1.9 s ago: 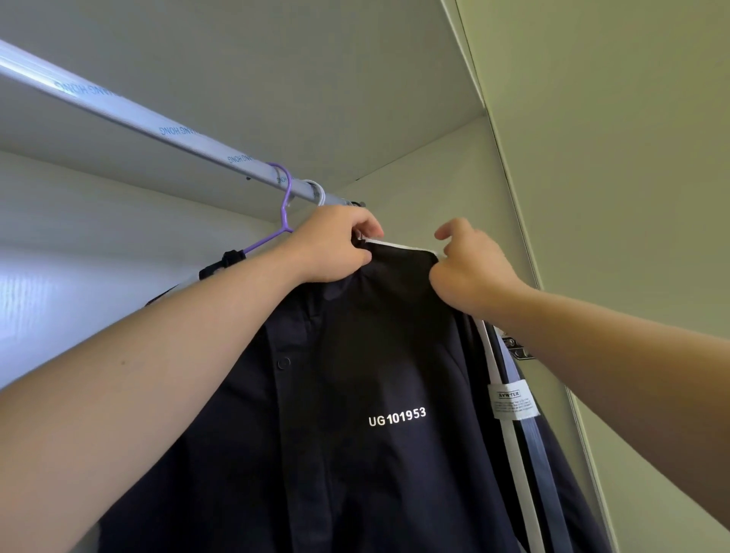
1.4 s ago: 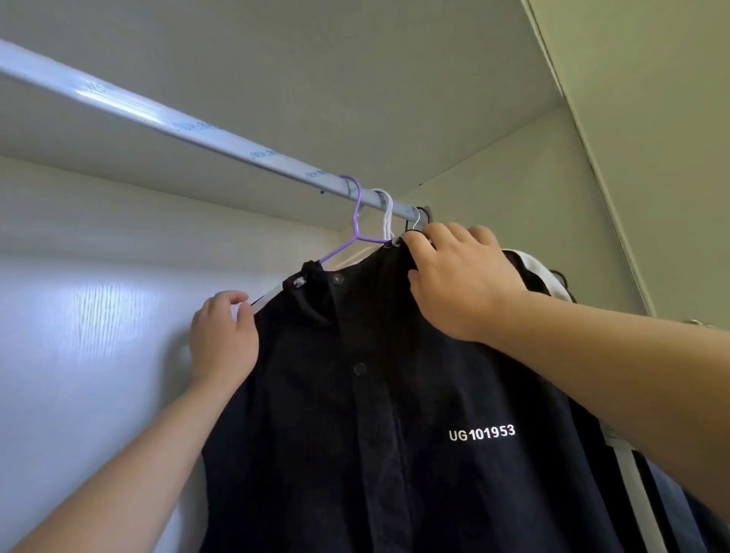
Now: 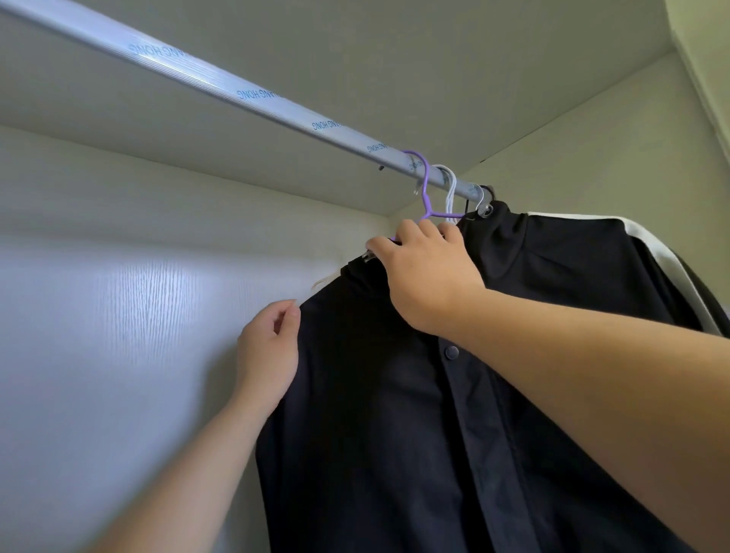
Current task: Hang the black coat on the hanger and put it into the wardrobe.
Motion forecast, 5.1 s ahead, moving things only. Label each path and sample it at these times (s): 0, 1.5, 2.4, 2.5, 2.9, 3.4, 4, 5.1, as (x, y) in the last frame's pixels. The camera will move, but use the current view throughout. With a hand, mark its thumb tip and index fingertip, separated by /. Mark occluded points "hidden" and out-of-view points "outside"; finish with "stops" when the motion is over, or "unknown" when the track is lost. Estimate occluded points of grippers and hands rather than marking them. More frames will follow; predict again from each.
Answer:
black hooded coat: (468, 399) (450, 386) (488, 393) (490, 393) (490, 392) (496, 373) (487, 380) (421, 412)
purple hanger: (429, 213) (417, 211) (427, 212) (429, 201) (429, 209) (425, 211) (419, 213) (436, 158)
left hand: (293, 309)/(302, 314) (346, 266)/(343, 282) (402, 204)/(409, 245) (423, 197)/(427, 231) (376, 203)/(385, 224) (382, 250)/(369, 260) (372, 238)/(379, 234) (370, 198)/(376, 212)
right hand: (398, 262)/(376, 240) (496, 232)/(499, 245) (566, 226)/(561, 266) (559, 229)/(553, 258) (524, 225)/(520, 223) (501, 189)/(494, 202) (468, 210)/(485, 216) (436, 267)/(445, 271)

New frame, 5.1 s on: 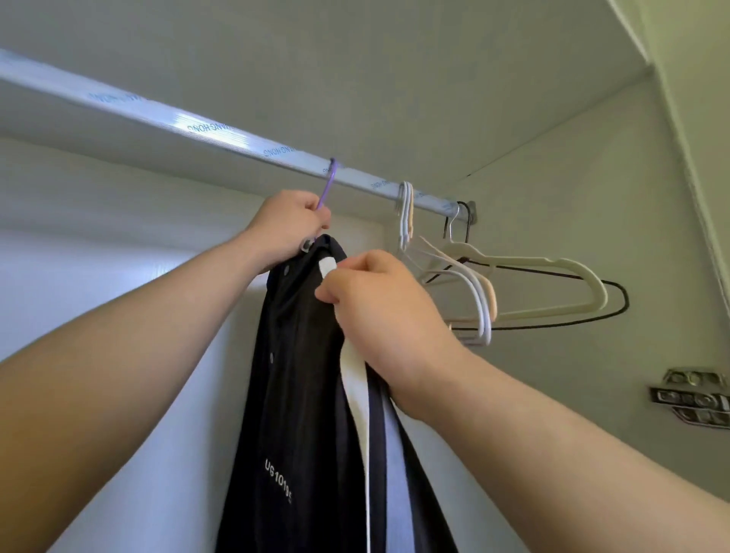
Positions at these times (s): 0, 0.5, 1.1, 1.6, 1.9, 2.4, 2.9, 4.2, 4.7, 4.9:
black hooded coat: (325, 422) (143, 527) outside hidden hidden hidden outside hidden hidden hidden
purple hanger: (323, 200) (192, 162) outside outside outside outside outside stops
left hand: (323, 216)/(325, 230) (202, 188)/(203, 200) outside outside outside outside (71, 213)/outside unknown
right hand: (330, 296)/(340, 299) (90, 238)/(143, 240) outside outside (19, 312)/(76, 316) (131, 298)/(104, 291) (103, 289)/(95, 312) unknown

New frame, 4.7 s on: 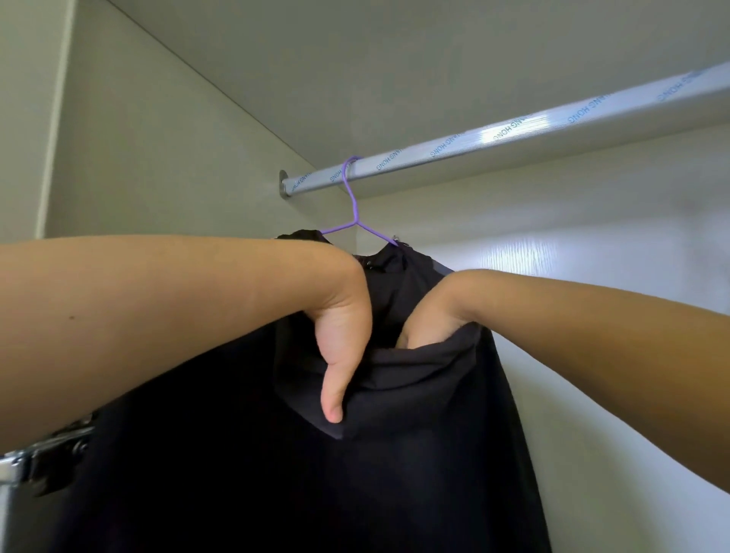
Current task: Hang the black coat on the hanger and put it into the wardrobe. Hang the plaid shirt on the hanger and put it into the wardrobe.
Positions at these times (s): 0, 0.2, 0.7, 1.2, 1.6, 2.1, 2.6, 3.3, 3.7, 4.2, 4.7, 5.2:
black hooded coat: hidden hidden (324, 419) (333, 425) (330, 435) (318, 440) (314, 466) (484, 464) stops

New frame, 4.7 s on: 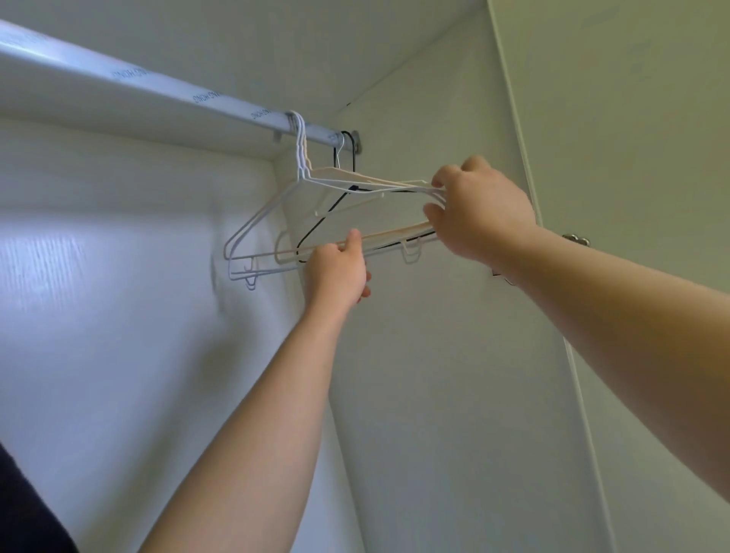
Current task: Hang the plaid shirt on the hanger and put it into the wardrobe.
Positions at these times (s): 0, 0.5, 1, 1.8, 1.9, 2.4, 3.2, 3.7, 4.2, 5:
white wire hanger: (325, 217) (330, 215) (292, 165) outside outside hidden hidden hidden hidden hidden
left hand: (351, 228)/(362, 263) (360, 250)/(363, 260) (342, 216)/(348, 223) outside outside unknown
right hand: (431, 199)/(441, 187) (446, 207)/(446, 199) (463, 167)/(453, 165) outside outside unknown

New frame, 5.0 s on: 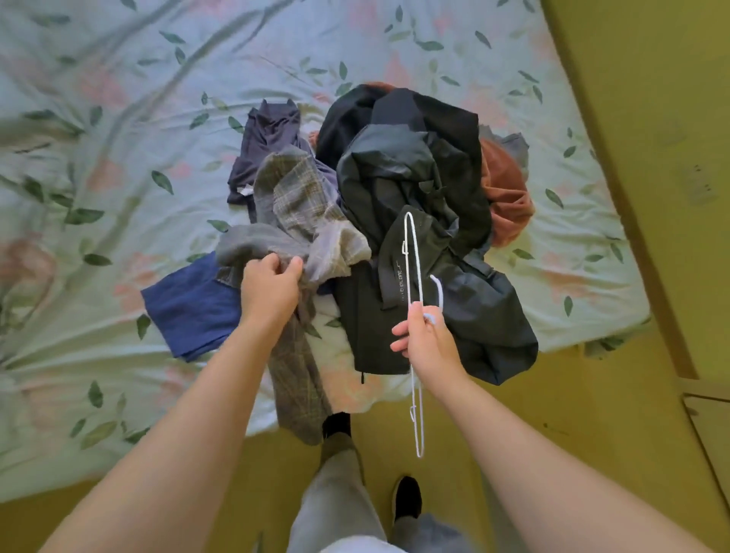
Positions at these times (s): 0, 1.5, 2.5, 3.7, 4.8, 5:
white wire hanger: (416, 325) hidden outside hidden hidden hidden
gray plaid shirt: (294, 245) outside outside outside outside outside
left hand: (295, 256)/(287, 282) outside unknown

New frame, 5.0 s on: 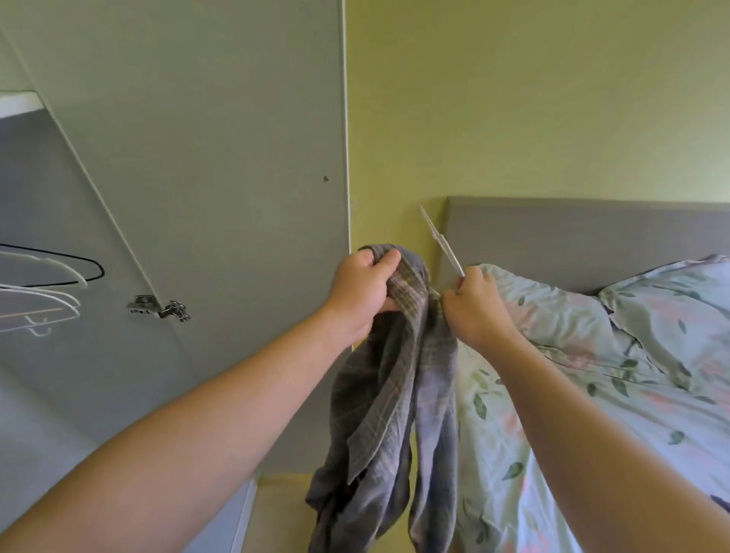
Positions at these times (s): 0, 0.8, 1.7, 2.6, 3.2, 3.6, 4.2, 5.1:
white wire hanger: (456, 268) (467, 288) (496, 284) (476, 318) (460, 339) (458, 334) (473, 337) (335, 418)
gray plaid shirt: (394, 393) (402, 353) (449, 422) (422, 425) (416, 446) (402, 438) (416, 407) (245, 523)
left hand: (394, 256)/(403, 263) (377, 246)/(380, 252) (377, 362)/(384, 369) (340, 359)/(353, 355) (355, 338)/(362, 345) (360, 353)/(344, 347) (341, 325)/(345, 329) (204, 388)/(194, 405)
right hand: (451, 290)/(456, 290) (462, 286)/(455, 279) (488, 297)/(496, 297) (472, 329)/(473, 324) (459, 384)/(474, 350) (458, 362)/(475, 351) (468, 362)/(489, 349) (307, 413)/(346, 404)

